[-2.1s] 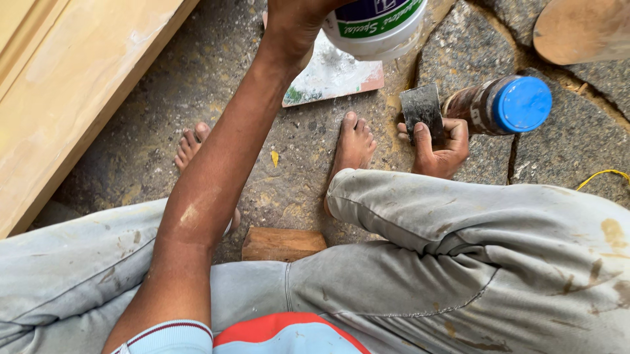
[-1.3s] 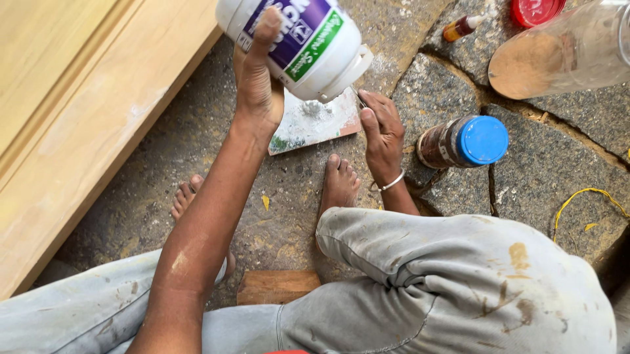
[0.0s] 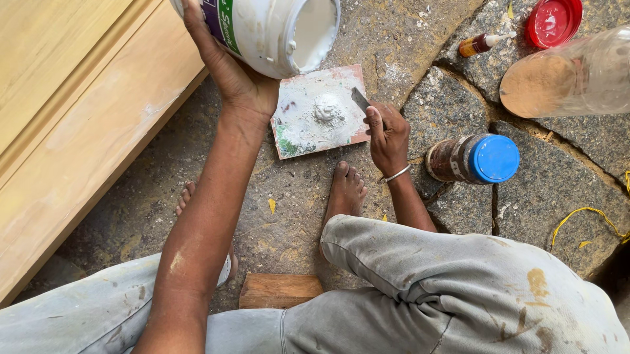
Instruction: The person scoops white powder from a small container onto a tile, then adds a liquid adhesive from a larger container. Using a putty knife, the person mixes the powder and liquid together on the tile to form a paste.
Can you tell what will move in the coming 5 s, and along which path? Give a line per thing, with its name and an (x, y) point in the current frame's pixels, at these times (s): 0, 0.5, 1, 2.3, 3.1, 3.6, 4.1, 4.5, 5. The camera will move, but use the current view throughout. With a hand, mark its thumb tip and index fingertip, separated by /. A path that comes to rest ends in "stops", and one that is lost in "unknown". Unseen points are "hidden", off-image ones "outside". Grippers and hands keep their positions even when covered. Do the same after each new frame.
white plastic adhesive jar: (264, 27) (262, 25) (264, 26) (188, 8) outside stops
flat metal putty knife: (361, 101) (346, 106) (351, 102) (356, 108) (351, 109) (352, 110) (362, 114) stops
left hand: (191, 28)/outside (196, 32)/(223, 1) (205, 33)/(232, 6) (165, 35)/outside (316, 108)/(324, 75) (316, 127)/(326, 87) (331, 124)/(348, 90) (327, 101)/(336, 57) (330, 111)/(346, 63)
right hand: (369, 109)/(365, 105) (337, 127)/(338, 112) (345, 118)/(347, 109) (360, 104)/(363, 106) (356, 105)/(358, 105) (354, 106)/(355, 109) (363, 107)/(361, 103) (372, 108)/(366, 104) (372, 103)/(363, 94)

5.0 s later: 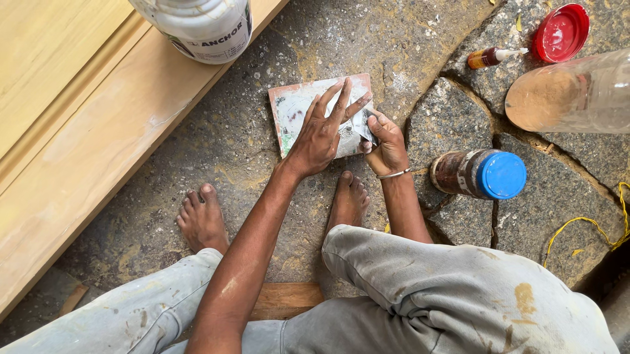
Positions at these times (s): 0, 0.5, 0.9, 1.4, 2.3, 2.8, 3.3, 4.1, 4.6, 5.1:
white plastic adhesive jar: (197, 20) (197, 20) (197, 20) (197, 20) (197, 20) outside outside outside outside outside
flat metal putty knife: (362, 125) (378, 111) (368, 115) (393, 102) outside outside outside (202, 34) outside outside
left hand: (330, 126)/(348, 82) (318, 132)/(337, 93) (310, 120)/(291, 74) (319, 129)/(308, 75) (179, 58)/outside (208, 58)/(69, 14) (222, 45)/outside (218, 39)/outside (246, 39)/outside (384, 51)/outside
right hand: (372, 118)/(363, 107) (388, 108)/(377, 98) (379, 110)/(374, 102) (406, 96)/(397, 85) outside outside outside (259, 32)/(193, 35) outside outside

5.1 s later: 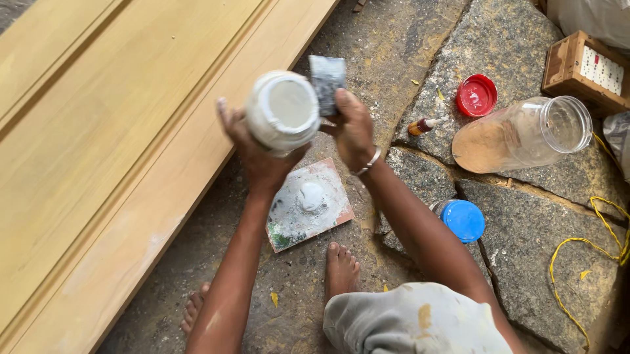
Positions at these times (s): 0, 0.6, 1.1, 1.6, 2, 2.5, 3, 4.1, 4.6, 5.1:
white plastic adhesive jar: (282, 113) (345, 133) stops
flat metal putty knife: (328, 85) (408, 127) (358, 214) (361, 183) (444, 165) (465, 133) (367, 183) (334, 220) (334, 215) (328, 210)
left hand: (314, 143)/(240, 108) (330, 156)/(316, 123) (266, 196)/(256, 197) (265, 213)/(262, 220) (394, 252)/(416, 212) (431, 294)/(438, 218) (307, 200)/(291, 181) (297, 173)/(304, 178) (302, 170)/(306, 172) (301, 166)/(303, 171)
right hand: (345, 94)/(327, 96) (412, 130)/(405, 133) (364, 215)/(362, 221) (369, 188)/(365, 188) (448, 182)/(425, 186) (471, 165)/(449, 151) (375, 180)/(380, 184) (339, 216)/(331, 212) (342, 211)/(335, 208) (337, 210)/(334, 208)

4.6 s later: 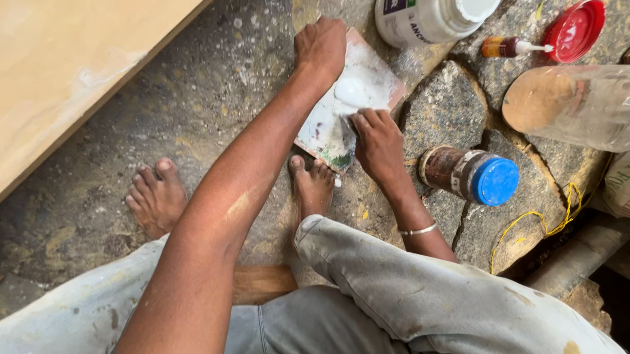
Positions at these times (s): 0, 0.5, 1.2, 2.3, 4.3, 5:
flat metal putty knife: (352, 123) (348, 114) (357, 108) (344, 147) (345, 132) (358, 120)
right hand: (365, 123)/(357, 115) (360, 118)/(355, 113) (362, 114)/(356, 107) (359, 142)/(349, 139) (346, 127)/(334, 126) (369, 122)/(360, 119)

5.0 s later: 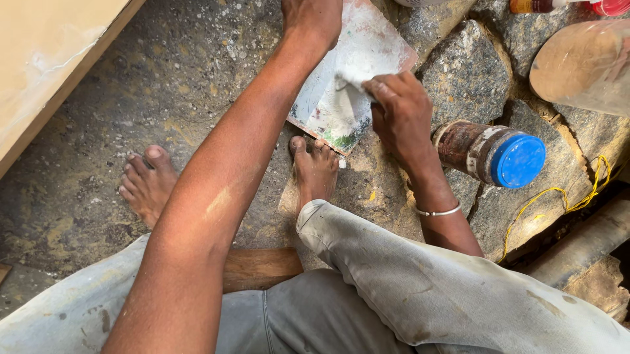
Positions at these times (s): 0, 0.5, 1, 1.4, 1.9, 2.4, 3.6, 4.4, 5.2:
flat metal putty knife: (362, 90) (352, 99) (365, 85) (346, 129) (343, 113) (346, 88) (333, 86) (378, 78) (388, 86)
right hand: (374, 92)/(364, 89) (361, 91)/(359, 97) (370, 84)/(371, 97) (360, 125)/(348, 120) (351, 105)/(347, 96) (358, 97)/(349, 89) (350, 82)/(333, 82) (390, 69)/(382, 71) (386, 92)/(382, 103)

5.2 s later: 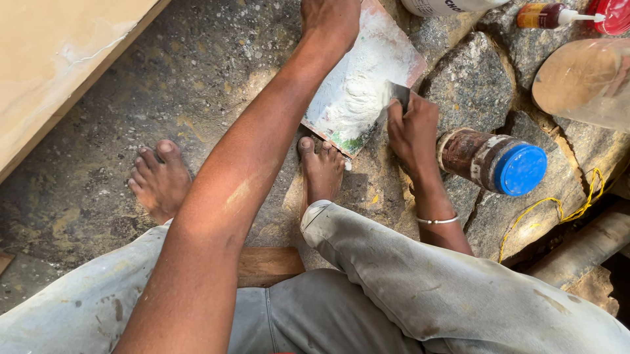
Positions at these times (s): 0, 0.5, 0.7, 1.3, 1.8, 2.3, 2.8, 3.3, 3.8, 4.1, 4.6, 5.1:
flat metal putty knife: (398, 95) (386, 104) (345, 142) (352, 123) (351, 110) (362, 98) (350, 119) (363, 77) (337, 105) (357, 118) (343, 148) (399, 89)
left hand: outside/(349, 13) outside/(350, 13) outside/(351, 12) outside/(348, 10) outside/(347, 8) outside/(346, 10) (336, 9)/(341, 22) (343, 2)/(343, 12) outside/(348, 12) outside/(346, 14) outside/(343, 15) (340, 2)/(344, 14)
right hand: (395, 100)/(391, 111) (389, 110)/(381, 117) (363, 140)/(352, 133) (356, 116)/(358, 104) (362, 105)/(356, 95) (369, 99)/(362, 97) (365, 106)/(355, 103) (368, 78)/(362, 77) (347, 91)/(329, 92) (357, 119)/(345, 122) (354, 150)/(348, 141) (401, 94)/(401, 109)

